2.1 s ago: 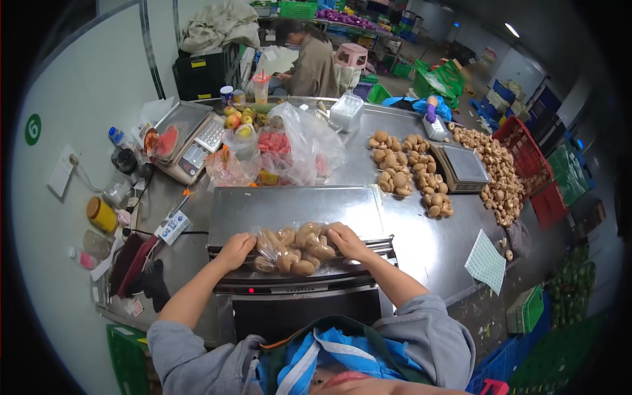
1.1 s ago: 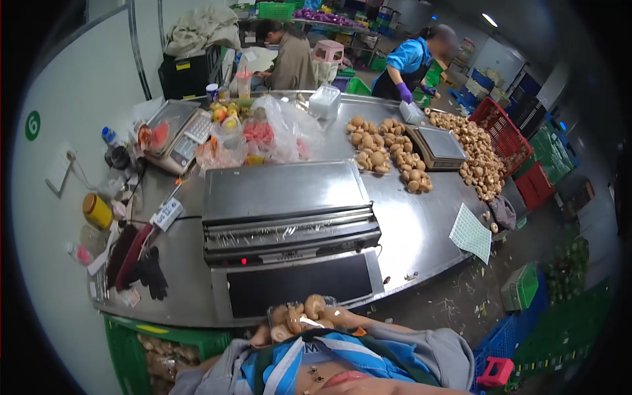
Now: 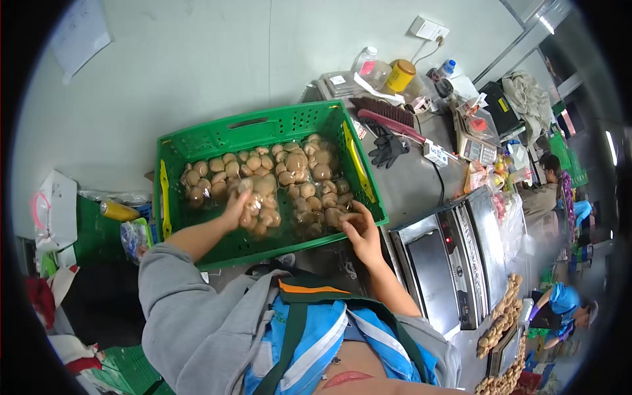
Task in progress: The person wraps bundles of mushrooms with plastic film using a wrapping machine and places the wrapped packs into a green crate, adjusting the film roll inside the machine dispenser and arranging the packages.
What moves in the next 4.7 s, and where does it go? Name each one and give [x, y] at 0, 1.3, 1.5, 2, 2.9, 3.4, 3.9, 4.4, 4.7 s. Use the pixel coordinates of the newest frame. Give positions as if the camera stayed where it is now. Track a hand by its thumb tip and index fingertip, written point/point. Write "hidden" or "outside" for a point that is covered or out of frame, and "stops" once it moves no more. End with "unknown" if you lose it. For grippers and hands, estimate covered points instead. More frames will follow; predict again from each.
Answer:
pack of brown mushrooms: [259, 205] hidden hidden [271, 208] stops
white-backed label sheet: hidden outside outside [554, 342] [406, 138] [403, 140] [399, 145] stops
left hand: [251, 189]/[251, 186] [454, 325]/[456, 325] [459, 330]/[461, 328] [436, 326]/[439, 323] [278, 334]/[277, 327] [293, 329]/[291, 321] [305, 327]/[303, 318] [305, 323]/[304, 313] [303, 321]/[303, 313]
right hand: [343, 226]/[353, 202] outside outside [545, 341]/[549, 342] [385, 143]/[387, 140] [387, 147]/[389, 145] [371, 150]/[370, 145] [326, 208]/[325, 201] [326, 204]/[324, 198]

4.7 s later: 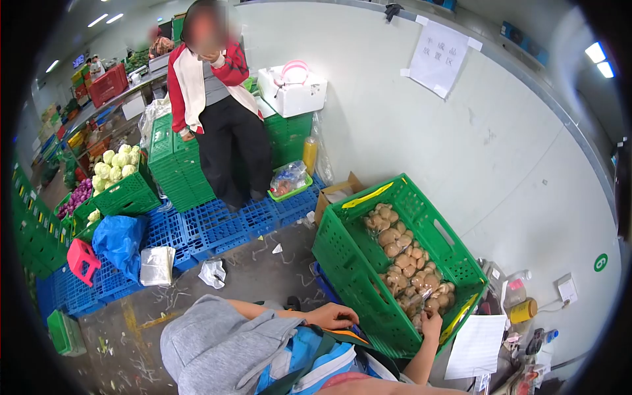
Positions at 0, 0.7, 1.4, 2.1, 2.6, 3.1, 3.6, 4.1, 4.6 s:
left hand: [350, 324]/[356, 322] [356, 337]/[364, 341] outside outside outside unknown
right hand: [424, 313]/[427, 310] [434, 339]/[435, 336] unknown

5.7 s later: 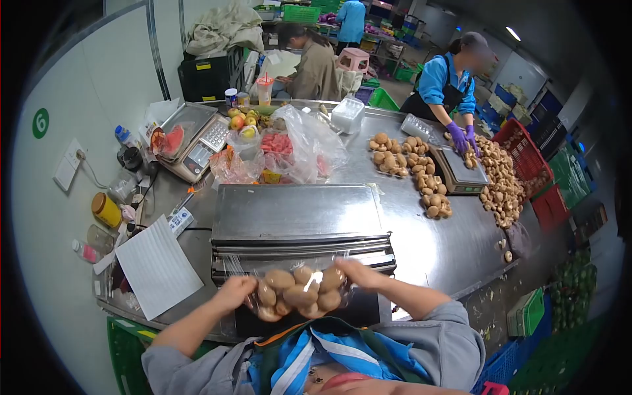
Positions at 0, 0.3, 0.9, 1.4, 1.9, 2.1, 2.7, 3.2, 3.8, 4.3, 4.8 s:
pack of brown mushrooms: [299, 290] [299, 310] [322, 347] [296, 389] outside outside outside hidden hidden hidden hidden
white-backed label sheet: [158, 267] [158, 267] [158, 267] [158, 267] [158, 267] [158, 267] [158, 267] [141, 274] [114, 337] [127, 322] [140, 268]
green printed label sheet: hidden hidden hidden hidden hidden hidden hidden hidden [111, 348] [137, 387] outside
clear plastic wrapping film: [296, 276] [297, 260] stops
left hand: [256, 278]/[258, 289] [257, 310]/[257, 313] [304, 343]/[316, 337] outside/[294, 371] outside outside outside [158, 344]/[154, 335] [131, 372]/[134, 364] outside unknown
right hand: [335, 259]/[327, 272] [338, 304]/[337, 307] [345, 342]/[343, 346] [323, 376]/[307, 359] outside/[176, 389] [190, 388]/[181, 382] [174, 334]/[172, 325] [158, 279]/[158, 267] [144, 384]/[127, 359] [131, 302]/[130, 298] [161, 282]/[167, 267]

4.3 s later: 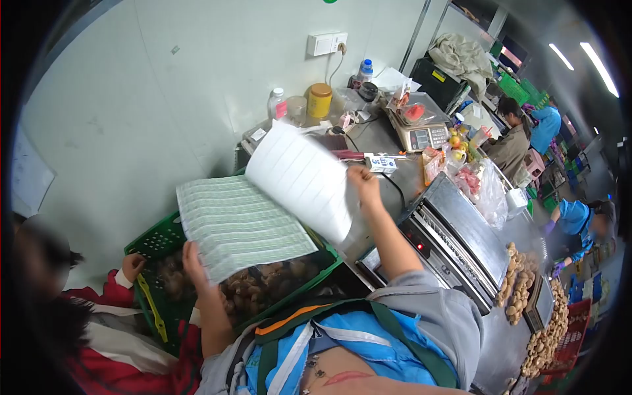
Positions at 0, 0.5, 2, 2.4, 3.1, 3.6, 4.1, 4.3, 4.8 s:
pack of brown mushrooms: hidden hidden [503, 286] [495, 318] [526, 300] [469, 227] stops
white-backed label sheet: [300, 180] [325, 161] stops
green printed label sheet: [242, 225] [160, 254] hidden hidden hidden hidden hidden hidden hidden
clear plastic wrapping film: [446, 258] [446, 258] [446, 258] [446, 258] [446, 258] [446, 258] [448, 250] [445, 250] [464, 249]
left hand: [196, 247]/[199, 241] [161, 291]/[161, 283] [455, 328]/[457, 327] [486, 336]/[487, 334] [527, 296]/[529, 277] [472, 208]/[463, 199] [433, 211]/[443, 219] [429, 216]/[440, 219] [458, 205]/[458, 206]
right hand: [349, 174]/[348, 170] [342, 185]/[354, 181] [509, 284]/[514, 280] [496, 313]/[503, 309] [533, 302]/[543, 302] [485, 233]/[492, 232] [483, 281]/[482, 268] [480, 274]/[480, 270] [504, 276]/[502, 277]

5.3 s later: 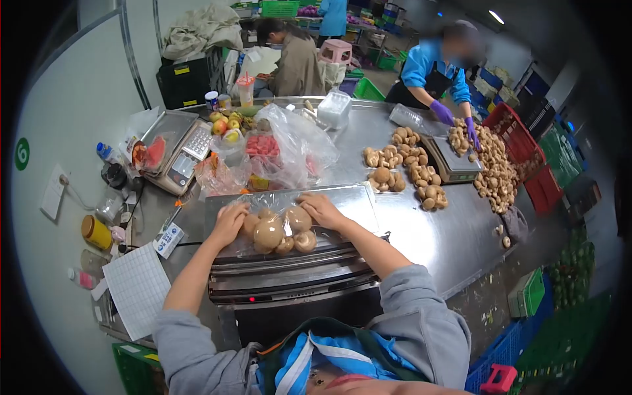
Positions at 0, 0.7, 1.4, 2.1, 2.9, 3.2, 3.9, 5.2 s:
pack of brown mushrooms: [278, 229] [303, 316] [333, 369] outside outside outside outside hidden
clear plastic wrapping film: [276, 222] [296, 269] stops
left hand: [242, 216]/[245, 212] [260, 324]/[261, 330] [334, 377]/[335, 373] outside outside outside outside [357, 359]/[355, 351]
right hand: [305, 205]/[301, 202] [338, 307]/[335, 309] [341, 354]/[338, 355] outside outside outside outside [412, 281]/[416, 272]

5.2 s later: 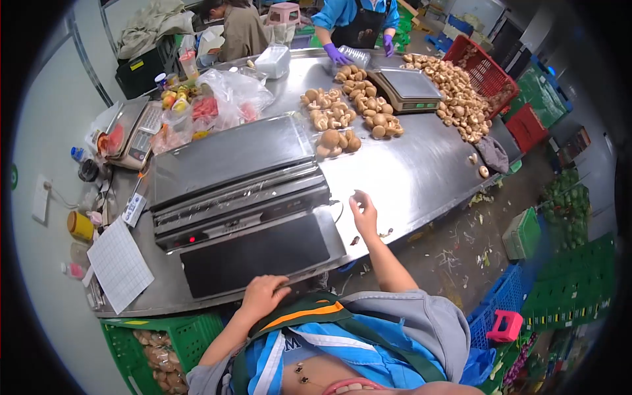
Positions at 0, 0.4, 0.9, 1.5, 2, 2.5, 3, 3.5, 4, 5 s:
pack of brown mushrooms: [338, 143] [340, 135] [376, 166] [329, 120] [199, 168] [199, 168] [199, 168] [199, 188] [230, 255] [285, 313]
clear plastic wrapping film: [237, 202] [237, 202] [237, 202] [237, 202] [237, 202] [222, 203] [213, 166] [211, 186] [228, 201] [228, 201]
left hand: [288, 292]/[285, 283] [293, 237]/[291, 237] [362, 175]/[355, 165] [308, 123]/[297, 114] [167, 166]/[165, 161] [163, 216]/[169, 209] [169, 145]/[170, 142] [168, 187]/[170, 175] [197, 263]/[201, 270] [288, 306]/[300, 299]
right hand: [346, 201]/[352, 192] [328, 129]/[332, 120] [382, 162]/[389, 152] [343, 123]/[355, 109] [219, 165]/[228, 147] [258, 191]/[252, 185] [216, 126]/[218, 126] [227, 164]/[225, 163] [258, 227]/[259, 236] [292, 284]/[287, 281]

